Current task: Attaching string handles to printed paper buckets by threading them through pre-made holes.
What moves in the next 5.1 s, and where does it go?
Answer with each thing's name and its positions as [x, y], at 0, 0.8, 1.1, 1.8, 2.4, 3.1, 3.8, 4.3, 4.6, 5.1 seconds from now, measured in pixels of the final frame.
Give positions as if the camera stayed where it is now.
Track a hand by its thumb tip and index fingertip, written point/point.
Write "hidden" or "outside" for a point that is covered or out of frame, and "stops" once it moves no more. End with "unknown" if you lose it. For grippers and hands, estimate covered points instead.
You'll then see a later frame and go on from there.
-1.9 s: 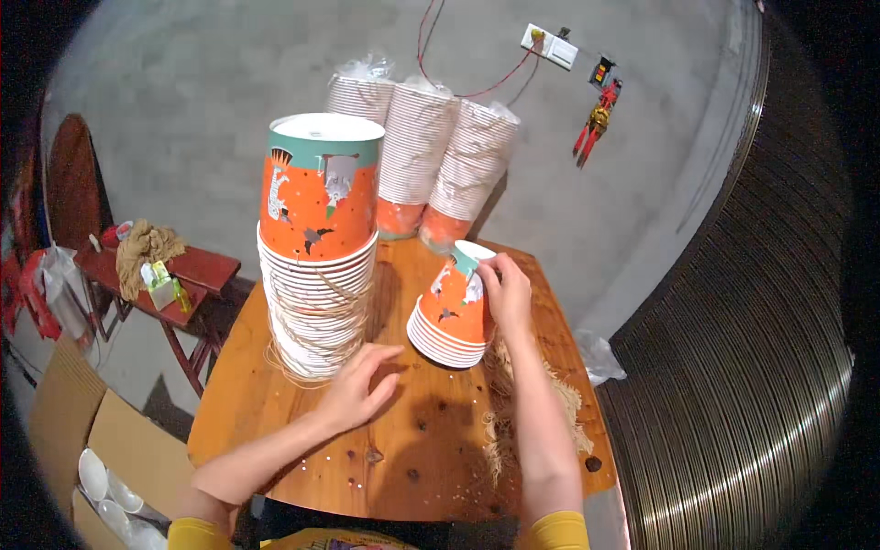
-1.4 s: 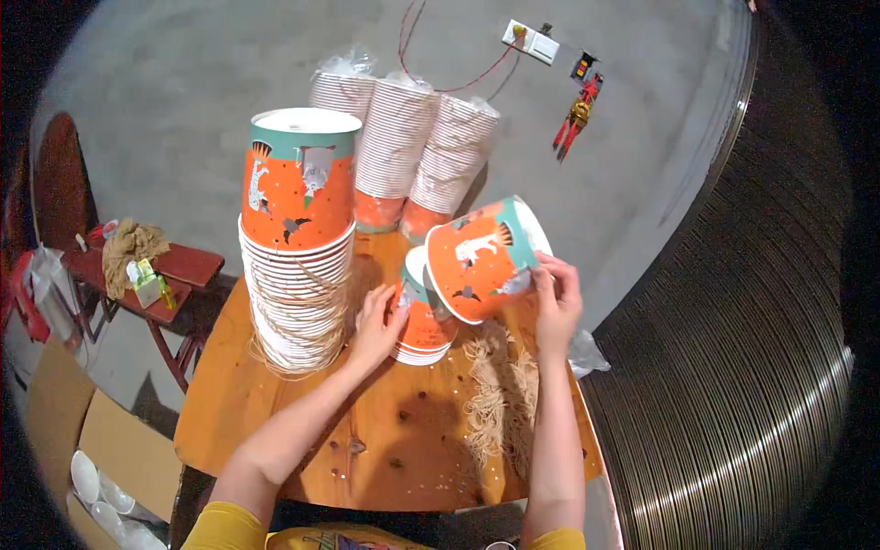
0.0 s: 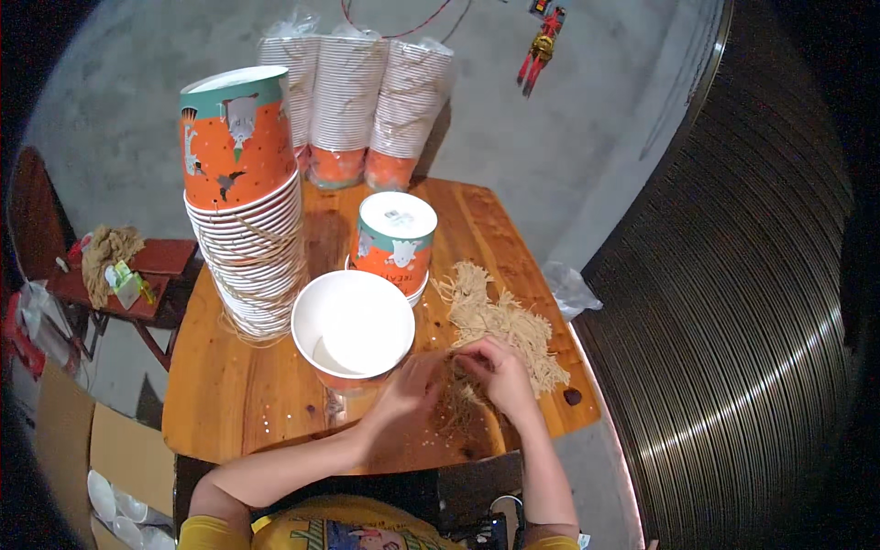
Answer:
piece of twine string: hidden hidden hidden [438, 354] [448, 349] [421, 398] [390, 393] [390, 379] [388, 376] [385, 369]
left hand: [442, 386]/[441, 359] [449, 372]/[448, 364] [439, 378]/[439, 361] [413, 359]/[412, 362] [411, 377]/[407, 379] [409, 407]/[391, 407] [382, 399]/[380, 385] [368, 374]/[367, 363] [370, 373]/[373, 360] [377, 358]/[381, 355]
right hand: [469, 366]/[467, 351] [468, 376]/[470, 360] [469, 373]/[472, 364] [458, 370]/[450, 348] [482, 338]/[473, 343] [419, 402]/[417, 393] [398, 396]/[398, 397] [390, 385]/[394, 387] [388, 380]/[396, 383] [386, 372]/[394, 375]

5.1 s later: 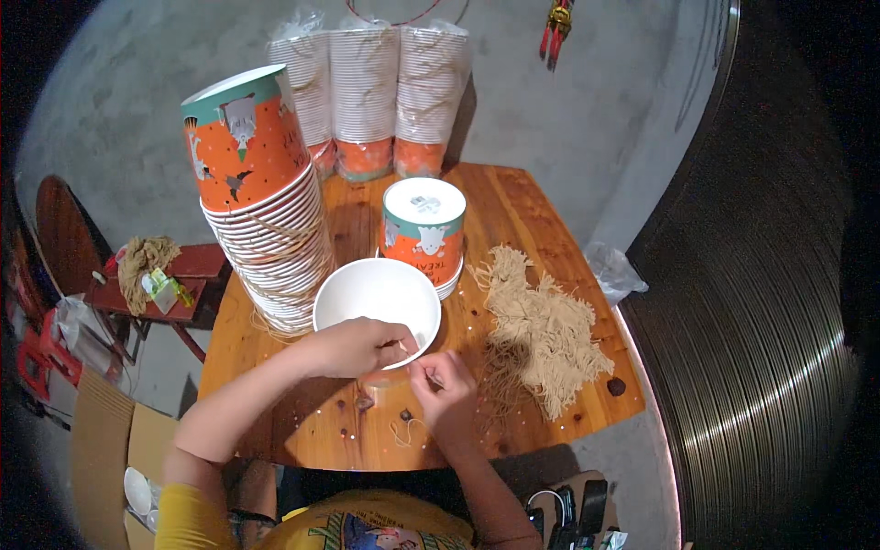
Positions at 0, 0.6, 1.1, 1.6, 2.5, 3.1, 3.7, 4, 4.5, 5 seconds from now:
orange printed paper bucket: [377, 315] [374, 318] [380, 321] [381, 319] [381, 324] [392, 319] [383, 319] [386, 325] stops
piece of twine string: [414, 362] [426, 362] [432, 337] [438, 346] [438, 355] [450, 354] [446, 351] [442, 350] [439, 360] [452, 351]
left hand: [403, 350]/[410, 347] [421, 343]/[419, 343] [429, 354]/[430, 360] [431, 352]/[435, 355] [434, 368]/[437, 356] [440, 359]/[436, 354] [435, 355]/[436, 353] [439, 352]/[443, 348] [434, 358]/[445, 346] [444, 355]/[441, 351]
right hand: [416, 365]/[423, 367] [430, 375]/[434, 371] [433, 338]/[438, 335] [437, 358]/[446, 357] [444, 348]/[444, 352] [459, 352]/[460, 355] [448, 358]/[444, 361] [444, 358]/[444, 358] [458, 354]/[448, 357] [460, 346]/[454, 349]

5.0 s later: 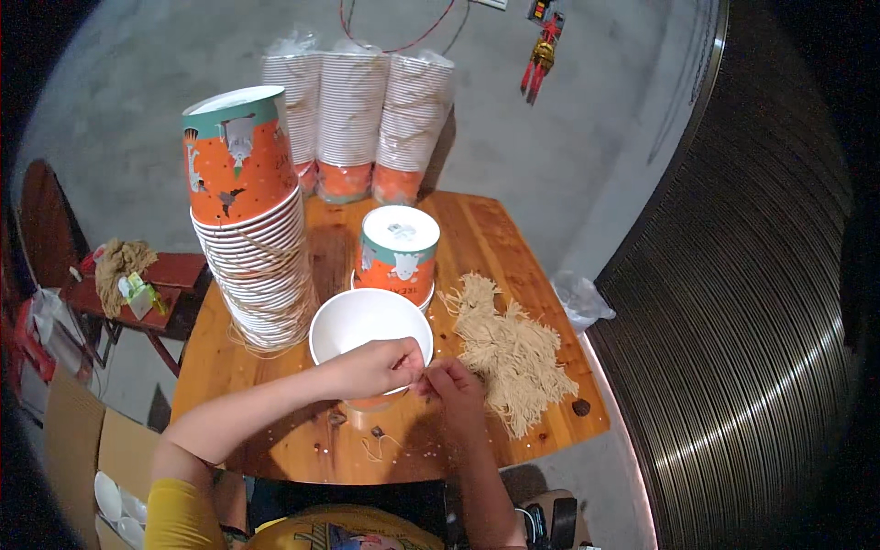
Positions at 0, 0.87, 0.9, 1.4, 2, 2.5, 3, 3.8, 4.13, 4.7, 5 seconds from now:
piece of twine string: [424, 371] [424, 381] [427, 379] [390, 381] [404, 374] [412, 379] [426, 361] [428, 373] [404, 379] [425, 357] [422, 363]
left hand: [416, 374]/[414, 370] [419, 378]/[419, 374] [418, 379]/[420, 374] [409, 375]/[415, 364] [403, 369]/[409, 359] [415, 357]/[416, 361] [425, 370]/[423, 376] [423, 367]/[428, 369] [422, 373]/[422, 363] [421, 355]/[424, 344] [416, 366]/[422, 347]
right hand: [431, 367]/[425, 369] [440, 381]/[432, 380] [437, 379]/[429, 380] [410, 389]/[414, 386] [422, 384]/[413, 378] [422, 381]/[424, 382] [432, 354]/[435, 359] [434, 371]/[435, 376] [417, 381]/[422, 384] [428, 364]/[430, 359] [429, 365]/[431, 365]

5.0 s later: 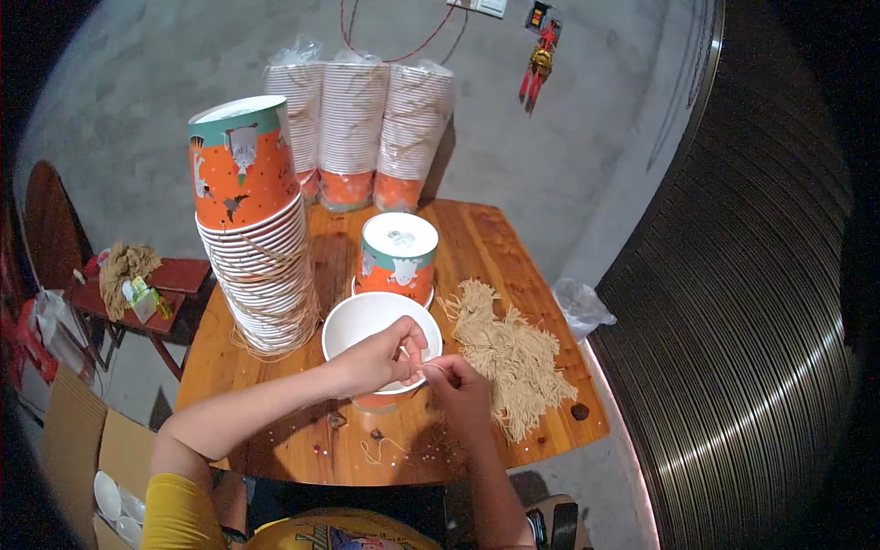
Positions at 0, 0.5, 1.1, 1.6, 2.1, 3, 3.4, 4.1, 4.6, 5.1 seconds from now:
orange printed paper bucket: [381, 342] [384, 340] [377, 361] [374, 357] [371, 355] stops
left hand: [414, 369]/[420, 350] [426, 367]/[427, 355] [421, 383]/[424, 375] [417, 375]/[412, 367] [414, 372]/[407, 367] [417, 373]/[414, 350] stops
right hand: [426, 369]/[429, 369] [430, 368]/[433, 367] [433, 372]/[439, 372] [428, 374]/[429, 376] [423, 378]/[428, 378] [429, 371]/[429, 369] [434, 386]/[433, 379] [434, 384]/[437, 378] [433, 376]/[432, 379] [429, 378]/[432, 376]

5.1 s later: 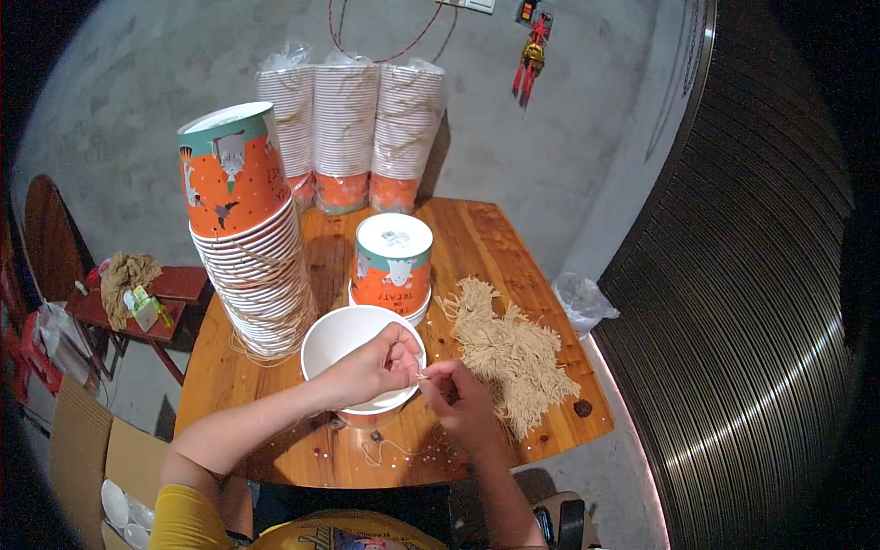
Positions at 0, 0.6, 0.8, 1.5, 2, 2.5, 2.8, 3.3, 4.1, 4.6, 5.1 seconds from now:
piece of twine string: [421, 377] [425, 378] [426, 383] [416, 383] [418, 387] [421, 389] [419, 391] [426, 388] [420, 388] [426, 385] [387, 381]
left hand: [414, 378]/[414, 354] [421, 383]/[419, 352] [420, 382]/[420, 351] [401, 380]/[406, 370] [404, 382]/[405, 379] [409, 383]/[406, 381] [411, 383]/[407, 381] [409, 382]/[407, 380] [408, 382]/[402, 378] [398, 376]/[389, 372] [352, 409]/[350, 401]
right hand: [426, 379]/[429, 376] [430, 379]/[431, 374] [430, 385]/[434, 378] [429, 386]/[430, 387] [431, 392]/[435, 390] [431, 391]/[433, 387] [426, 389]/[428, 385] [440, 384]/[440, 384] [431, 386]/[432, 387] [443, 394]/[444, 390] [398, 360]/[398, 357]

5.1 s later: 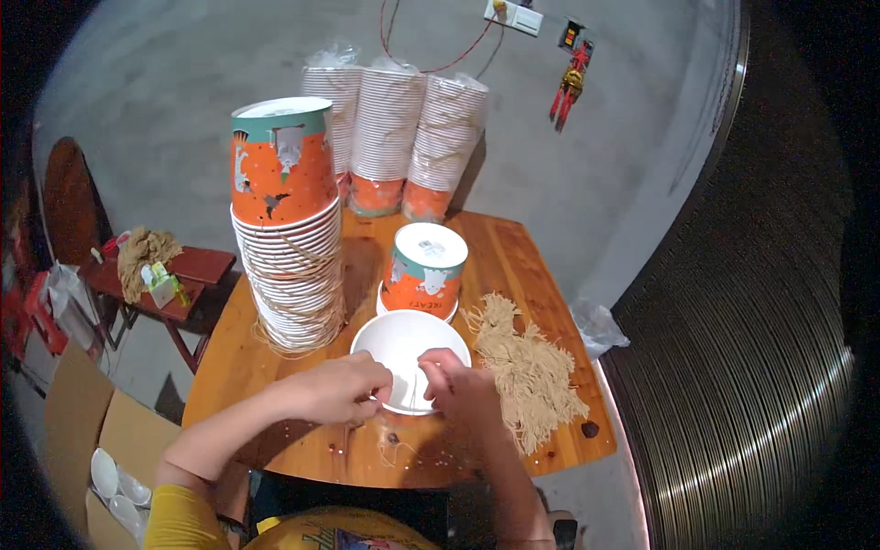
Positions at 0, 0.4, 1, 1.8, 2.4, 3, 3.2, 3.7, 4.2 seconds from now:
orange printed paper bucket: [410, 363] [412, 362] [412, 358] [420, 365] [402, 356] [384, 351] [380, 353] [383, 355] [386, 355]
piece of twine string: [415, 385] [406, 377] [412, 364] [448, 348] [465, 365] [423, 338] [414, 336] [413, 343] [424, 337]
left hand: [378, 409]/[376, 401] [399, 381]/[392, 379] [396, 407]/[396, 393] [357, 370]/[364, 362] [361, 345]/[371, 336] [371, 367]/[378, 354] [366, 369]/[381, 356] [379, 388]/[390, 379] [387, 385]/[394, 371]
right hand: [427, 365]/[427, 363] [414, 361]/[417, 364] [427, 345]/[435, 347] [533, 337]/[525, 328] [527, 381]/[529, 377] [463, 373]/[471, 370] [441, 387]/[441, 377] [424, 399]/[406, 383] [426, 394]/[424, 388]

